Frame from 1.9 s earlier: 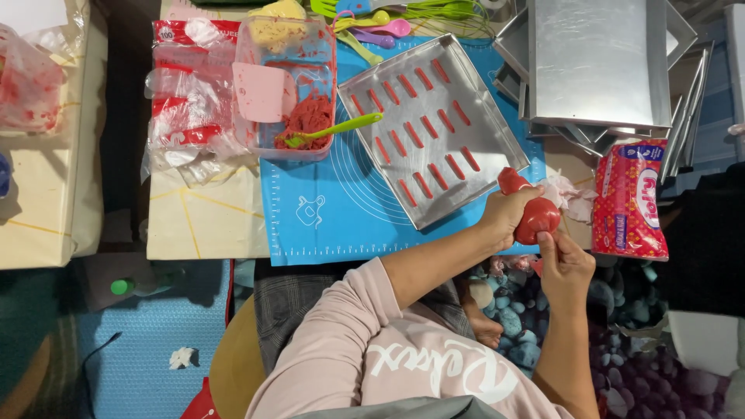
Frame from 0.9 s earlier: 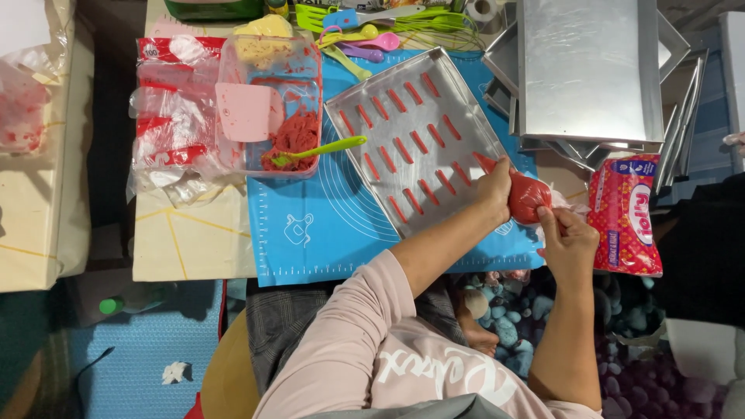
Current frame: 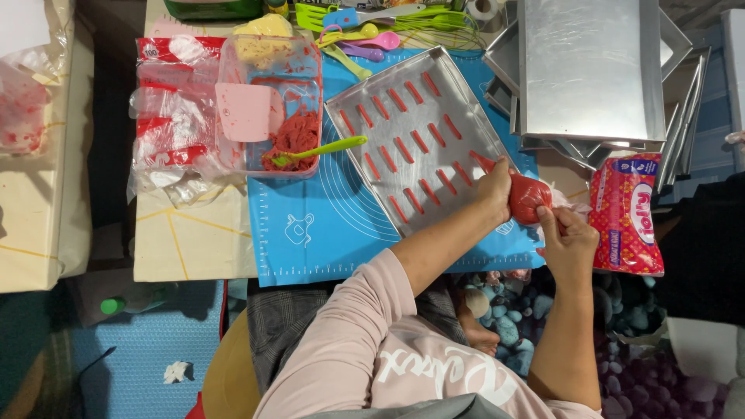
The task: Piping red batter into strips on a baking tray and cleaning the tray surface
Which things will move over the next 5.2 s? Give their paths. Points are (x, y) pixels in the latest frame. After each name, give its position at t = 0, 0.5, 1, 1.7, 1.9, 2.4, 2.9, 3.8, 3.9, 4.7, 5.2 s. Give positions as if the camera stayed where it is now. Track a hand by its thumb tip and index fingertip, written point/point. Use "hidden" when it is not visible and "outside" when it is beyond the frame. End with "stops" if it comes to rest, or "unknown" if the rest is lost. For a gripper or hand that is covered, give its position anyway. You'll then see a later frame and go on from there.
piping bag of red batter: (527, 197) (531, 200) (535, 208) (538, 216) (540, 217) (537, 217) (535, 215) (389, 252) (367, 250) (264, 210) (262, 219)
crumpled white tissue: (566, 204) (566, 204) (566, 204) (566, 204) (566, 204) (566, 204) (566, 204) (566, 204) (566, 204) (566, 204) (541, 208)
left hand: (505, 158)/(517, 174) (510, 160)/(519, 177) (512, 169)/(524, 184) (515, 175)/(526, 191) (516, 176)/(525, 191) (514, 177)/(521, 193) (517, 180)/(518, 196) (418, 264)/(406, 228) (393, 264)/(378, 227) (291, 213)/(255, 189) (290, 227)/(242, 196)
right hand: (544, 207)/(541, 219) (547, 210)/(544, 224) (552, 220)/(548, 233) (555, 228)/(550, 241) (558, 230)/(552, 242) (555, 229)/(550, 243) (554, 228)/(550, 241) (517, 215)/(516, 218) (504, 214)/(504, 224) (510, 208)/(489, 229) (535, 210)/(559, 195)

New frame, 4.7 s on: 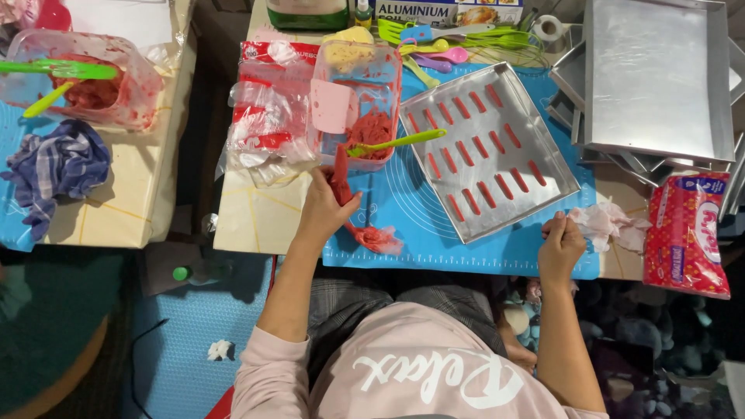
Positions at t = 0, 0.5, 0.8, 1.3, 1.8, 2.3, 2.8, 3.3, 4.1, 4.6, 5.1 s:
piping bag of red batter: (340, 190) (335, 199) (331, 199) (322, 200) (326, 196) (333, 188) stops
crumpled white tissue: (605, 225) (595, 216) (593, 213) (382, 181) (471, 274) (428, 243) (520, 261) (569, 278) (601, 304) (490, 276) (457, 273)
left hand: (362, 196)/(333, 171) (361, 208)/(323, 176) (350, 205)/(319, 176) (343, 207)/(319, 177) (342, 204)/(317, 175) (350, 195)/(322, 163) (362, 216)/(334, 190) (355, 221)/(344, 201) (353, 222)/(353, 211) (467, 275)/(463, 234) (435, 263)/(432, 267)
right hand: (566, 211)/(543, 232) (592, 215)/(618, 201) (594, 209)/(610, 201) (373, 183)/(375, 177) (463, 282)/(458, 282) (418, 256)/(418, 257) (530, 258)/(528, 251) (585, 274)/(582, 267) (618, 299)/(617, 292) (506, 260)/(500, 257) (493, 267)/(457, 237)

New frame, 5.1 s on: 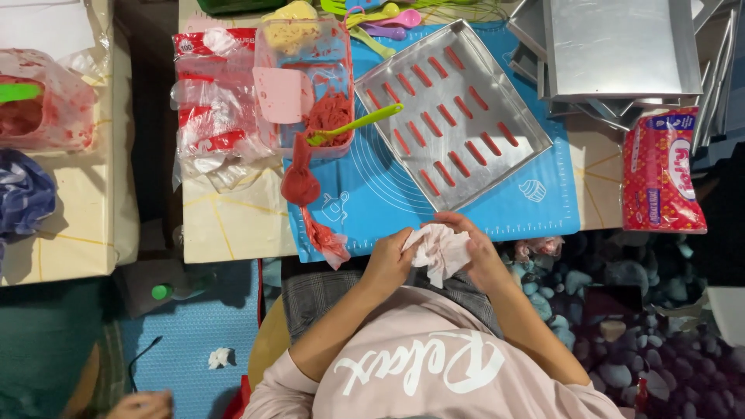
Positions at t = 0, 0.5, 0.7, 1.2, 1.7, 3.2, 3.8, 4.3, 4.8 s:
crumpled white tissue: (439, 250) (438, 269) (436, 272) (427, 266) (421, 267) (386, 212) (384, 220) stops
metal tray with red batter strips: (452, 116) (452, 116) (452, 116) (452, 116) (452, 116) (452, 116) (452, 116) (476, 141) (491, 156)
empty metal baking tray: (620, 40) (620, 40) (620, 40) (620, 40) (620, 40) (635, 8) (537, 76) (414, 78) (353, 91)
left hand: (417, 243)/(415, 246) (418, 249)/(417, 246) (404, 255)/(411, 261) (403, 246)/(414, 250) (400, 233)/(399, 257) (408, 214)/(375, 179) (470, 180)/(443, 110) (363, 169)/(341, 128) (313, 186)/(292, 150)
right hand: (472, 240)/(434, 214) (435, 252)/(436, 259) (437, 256)/(438, 259) (432, 260)/(424, 246) (430, 257)/(430, 264) (631, 96)/(625, 94) (549, 191)/(549, 191) (553, 179)/(552, 184) (504, 186)/(503, 195)

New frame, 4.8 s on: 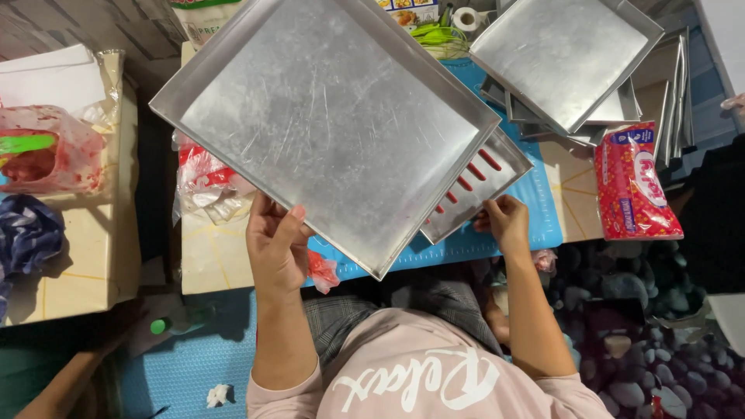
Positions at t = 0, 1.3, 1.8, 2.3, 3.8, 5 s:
crumpled white tissue: (353, 231) (353, 231) (353, 231) (353, 231) (385, 213) (419, 223)
metal tray with red batter strips: (466, 175) (581, 36) (562, 34) stops
empty metal baking tray: (328, 122) (467, 199) (481, 207) (452, 213) (452, 200) (449, 175)
left hand: (297, 209)/(278, 177) (424, 246)/(420, 216) (445, 243)/(438, 214) (419, 254)/(406, 233) (384, 193)/(403, 188) (427, 207)/(426, 219)
right hand: (484, 203)/(484, 211) (622, 101)/(629, 103) (600, 110)/(591, 115) (525, 196)/(524, 193) (432, 265)/(437, 267) (419, 238)/(430, 211)

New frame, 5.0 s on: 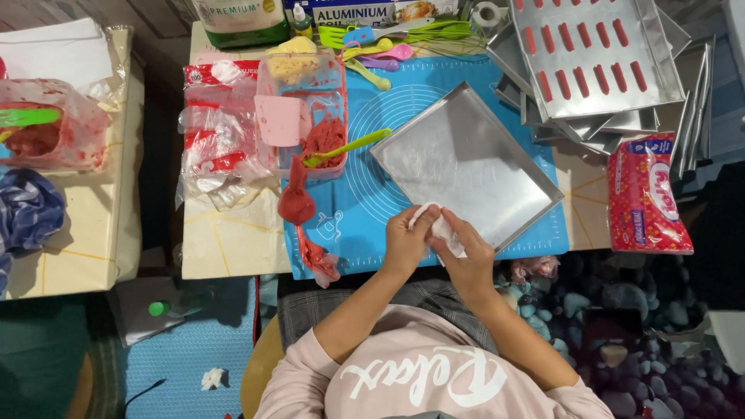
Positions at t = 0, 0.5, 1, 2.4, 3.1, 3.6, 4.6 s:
crumpled white tissue: (439, 229) (464, 109) (452, 119) (457, 250) (469, 100) (530, 198) (473, 242)
left hand: (438, 207)/(437, 220) (446, 230)/(425, 209) (447, 230)/(425, 208) (423, 214)/(405, 182) (446, 248)/(404, 185) stops
right hand: (428, 238)/(442, 212) (481, 109)/(479, 112) (463, 114)/(458, 113) (467, 252)/(464, 263) (471, 103)/(474, 103) (536, 194)/(540, 203) (486, 245)/(482, 245)

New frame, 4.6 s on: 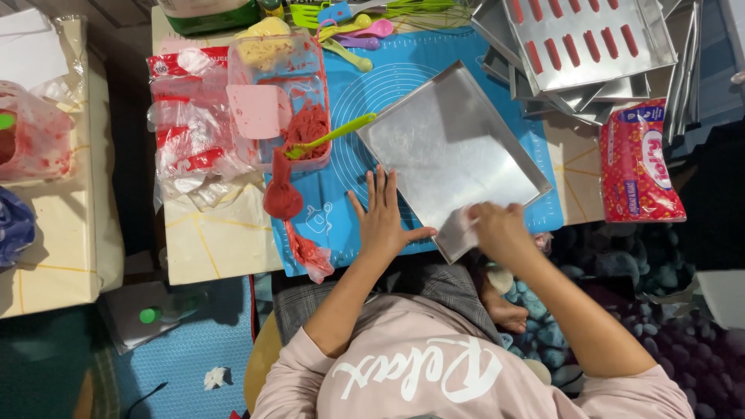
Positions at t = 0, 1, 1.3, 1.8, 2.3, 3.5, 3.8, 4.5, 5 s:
crumpled white tissue: (464, 226) (453, 120) (456, 87) (496, 209) (454, 234) (550, 160) (567, 152) (564, 159) (569, 151)
left hand: (438, 233)/(391, 171) (438, 233)/(391, 171) (439, 233)/(391, 172) (437, 231)/(393, 171) (438, 232)/(393, 171) (308, 203)/(271, 194) (316, 200)/(262, 179) (314, 216)/(282, 197) (313, 219)/(278, 199)
right hand: (478, 227)/(474, 227) (455, 130)/(459, 109) (456, 98)/(463, 76) (505, 214)/(507, 209) (468, 233)/(463, 231) (538, 174)/(539, 165) (550, 169)/(570, 152) (572, 179)/(575, 165) (393, 121)/(396, 112)

